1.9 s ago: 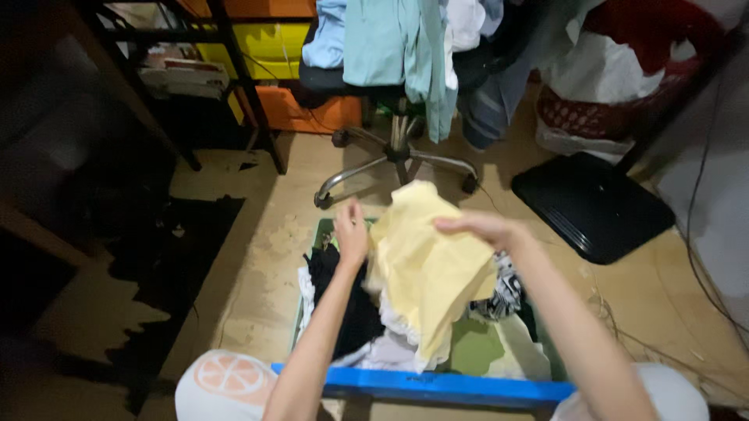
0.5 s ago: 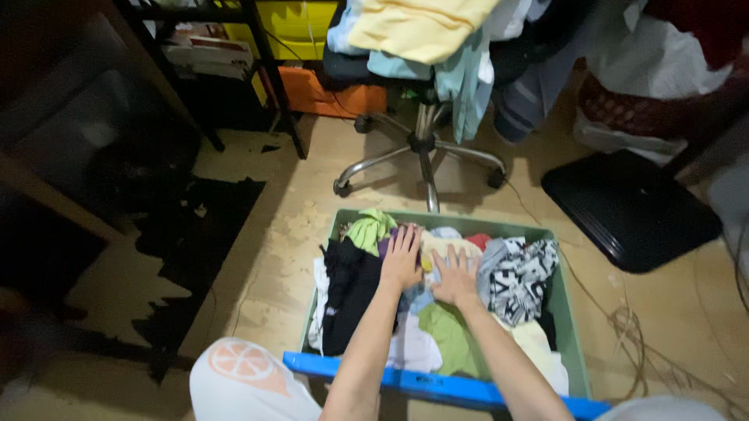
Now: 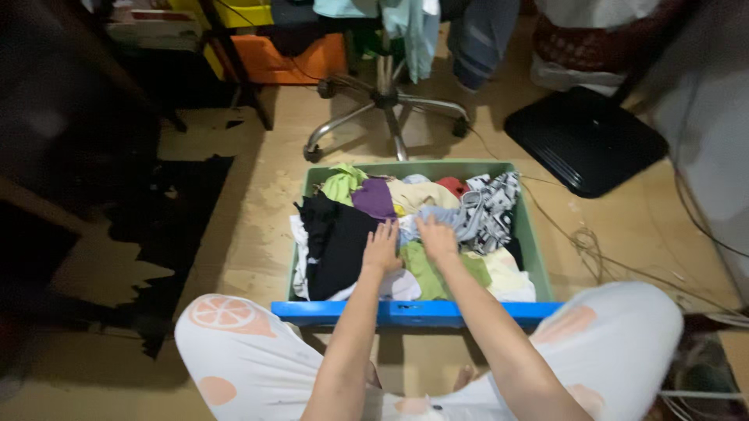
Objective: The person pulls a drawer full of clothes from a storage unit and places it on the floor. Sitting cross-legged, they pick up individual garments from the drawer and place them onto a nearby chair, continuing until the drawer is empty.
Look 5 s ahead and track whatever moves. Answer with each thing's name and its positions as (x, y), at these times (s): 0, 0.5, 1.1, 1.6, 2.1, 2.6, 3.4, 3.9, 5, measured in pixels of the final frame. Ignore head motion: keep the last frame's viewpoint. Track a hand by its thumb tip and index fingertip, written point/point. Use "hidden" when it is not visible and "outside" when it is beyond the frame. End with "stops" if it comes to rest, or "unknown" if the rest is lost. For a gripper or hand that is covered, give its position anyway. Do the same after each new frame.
grey-blue garment: (459, 220) (438, 220) (436, 220) (436, 220) (436, 220) (436, 220) (436, 220) (423, 223) (421, 215)
black garment with white logo: (332, 243) (332, 243) (332, 243) (332, 243) (329, 223) (333, 223) (325, 226) stops
left hand: (398, 262)/(394, 221) (395, 260)/(387, 233) (392, 257)/(395, 239) (386, 244)/(362, 215) (338, 217)/(298, 202) (321, 222)/(300, 199) (384, 223)/(373, 201) (406, 255)/(397, 214) (404, 230)/(407, 211)
right hand: (431, 236)/(420, 220) (439, 243)/(424, 218) (419, 272)/(410, 242) (434, 251)/(438, 219) (511, 239)/(525, 212) (512, 231)/(528, 211) (485, 222)/(510, 200) (415, 255)/(412, 213) (424, 233)/(414, 223)

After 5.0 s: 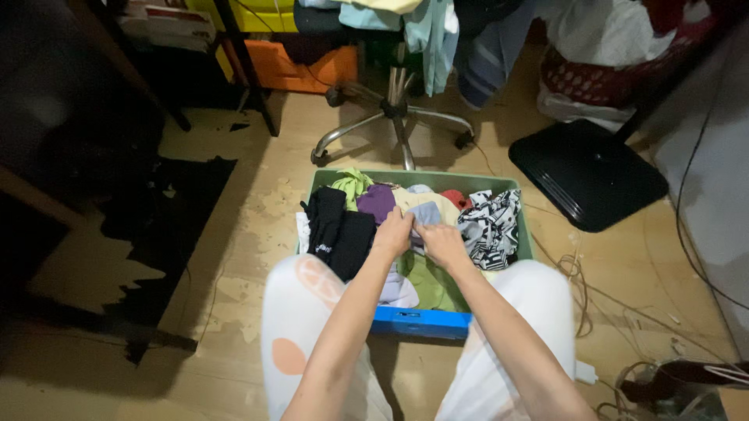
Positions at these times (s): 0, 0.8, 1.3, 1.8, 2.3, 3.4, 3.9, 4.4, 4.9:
grey-blue garment: (424, 220) (408, 203) (408, 197) (404, 201) (405, 203) (401, 186) (397, 206) (407, 213) (403, 199)
left hand: (406, 234)/(410, 216) (398, 201)/(395, 184) (392, 208)/(391, 207) (392, 212)/(391, 197) (388, 220)/(391, 209) (370, 195)/(372, 182) (375, 215)/(371, 202) (387, 254)/(381, 215) (384, 193)/(378, 177)
right hand: (426, 238)/(417, 228) (410, 204)/(405, 193) (409, 223)/(407, 193) (409, 226)/(405, 205) (414, 232)/(407, 202) (428, 180)/(420, 168) (422, 221)/(417, 188) (402, 268)/(401, 225) (406, 208)/(400, 188)

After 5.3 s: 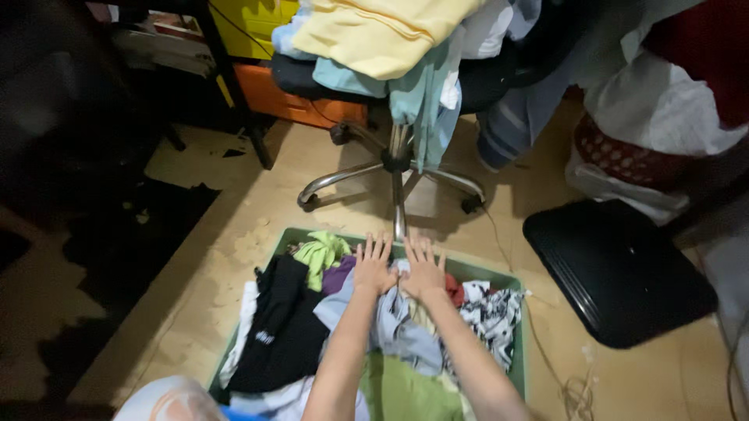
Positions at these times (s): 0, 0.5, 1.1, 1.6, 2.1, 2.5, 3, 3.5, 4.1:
grey-blue garment: (392, 318) (386, 315) (386, 315) (386, 315) (386, 315) (373, 337) (376, 334) (379, 357) (384, 351)
green drawer with blue front: (380, 339) (381, 337) (385, 342) (389, 334) (389, 318) stops
left hand: (397, 267)/(390, 234) (397, 254)/(388, 242) (407, 254)/(395, 242) (405, 228)/(394, 220) (391, 223)/(386, 205) (383, 263)/(375, 243) (382, 287)/(365, 267) (391, 331)/(371, 287) (388, 320)/(370, 284)
right hand: (404, 272)/(407, 239) (402, 259)/(409, 252) (406, 259)/(412, 251) (407, 234)/(412, 228) (413, 239)/(427, 216) (410, 282)/(428, 261) (407, 315)/(422, 290) (453, 330)/(483, 320) (519, 332)/(540, 314)

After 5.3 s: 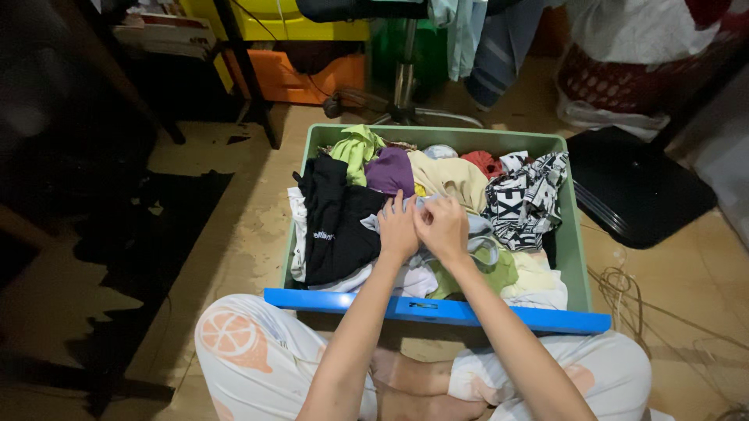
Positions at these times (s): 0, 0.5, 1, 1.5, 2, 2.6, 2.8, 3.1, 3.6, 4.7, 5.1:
grey-blue garment: (451, 234) (438, 238) (436, 233) (428, 219) (409, 207) (422, 119) (419, 88) (418, 55) outside outside hidden
left hand: (418, 222)/(414, 194) (426, 220)/(424, 183) (428, 211)/(418, 189) (414, 190)/(410, 189) (391, 181)/(374, 178) (396, 86)/(416, 76) (394, 55)/(405, 52) (388, 83)/(370, 31) (407, 72)/(388, 10) (424, 105)/(419, 53) (422, 227)/(420, 190)
right hand: (415, 211)/(422, 205) (424, 226)/(419, 218) (425, 227)/(424, 212) (431, 233)/(432, 198) (470, 203)/(453, 191) (414, 195)/(449, 105) (444, 125)/(444, 67) (452, 77)/(428, 33) outside (426, 93)/(430, 47) (427, 221)/(428, 193)

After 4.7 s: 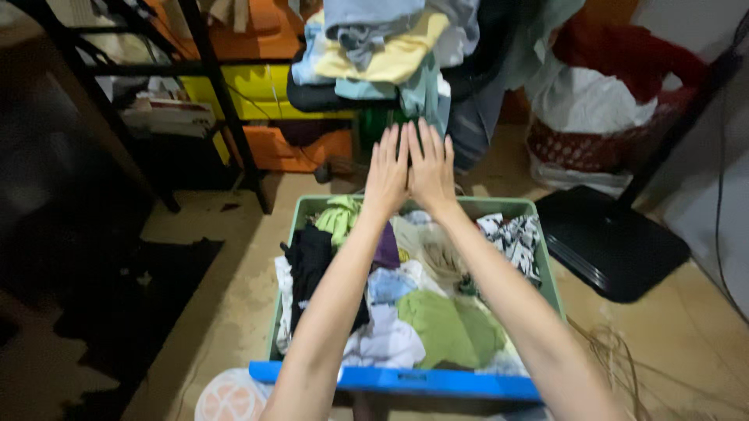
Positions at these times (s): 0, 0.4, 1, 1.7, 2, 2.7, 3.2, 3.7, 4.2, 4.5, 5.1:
beige garment: (431, 249) (431, 249) (431, 249) (431, 249) (431, 249) (431, 249) (431, 249) (431, 249) (436, 238) (423, 235) (423, 240)
left hand: (410, 173)/(403, 131) (414, 285)/(411, 248) (418, 287)/(410, 268) (413, 282)/(409, 279) (421, 301)/(412, 284) (422, 287)/(407, 288) (419, 284)/(406, 284) (422, 282)/(416, 279) (419, 245)/(415, 219) (418, 229)/(409, 221) (419, 230)/(408, 222)
right hand: (411, 163)/(412, 126) (419, 279)/(419, 251) (421, 310)/(429, 276) (442, 294)/(444, 281) (441, 311)/(433, 308) (439, 301)/(442, 295) (435, 298)/(434, 289) (427, 278)/(424, 256) (422, 250)/(422, 220) (421, 234)/(426, 223) (433, 233)/(430, 224)

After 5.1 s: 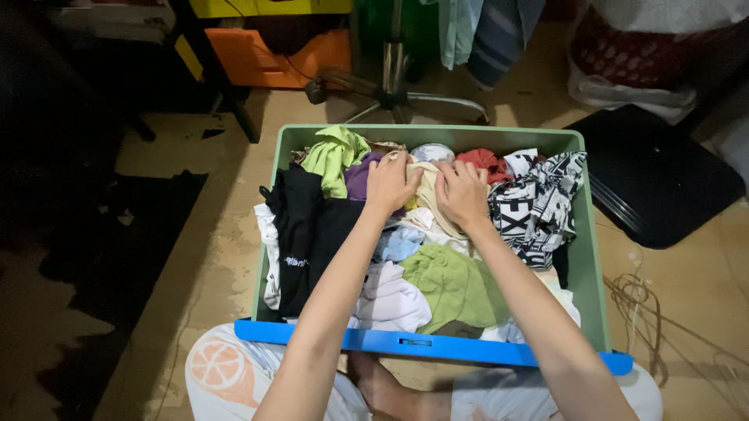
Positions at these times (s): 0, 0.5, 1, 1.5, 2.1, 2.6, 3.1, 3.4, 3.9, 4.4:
beige garment: (427, 189) (428, 197) (433, 191) (435, 195) (433, 208) (430, 207) (428, 212) (431, 212) (441, 221) hidden
black-and-white patterned garment: (535, 210) (535, 210) (535, 210) (535, 210) (535, 210) (535, 210) (535, 210) (535, 210) (527, 219) (494, 212)
left hand: (422, 170)/(408, 161) (419, 171)/(408, 163) (419, 182)/(410, 162) (422, 186)/(413, 163) (414, 198)/(404, 181) (412, 194)/(404, 182) (411, 217)/(414, 189) (403, 201)/(401, 190) (415, 227)/(409, 200) (416, 216)/(418, 177)
right hand: (438, 175)/(436, 163) (433, 181)/(434, 152) (425, 187)/(423, 158) (425, 191)/(423, 162) (422, 204)/(419, 177) (425, 193)/(425, 173) (418, 197)/(422, 199) (448, 182)/(449, 178) (488, 219)/(497, 201) (410, 201)/(417, 190)

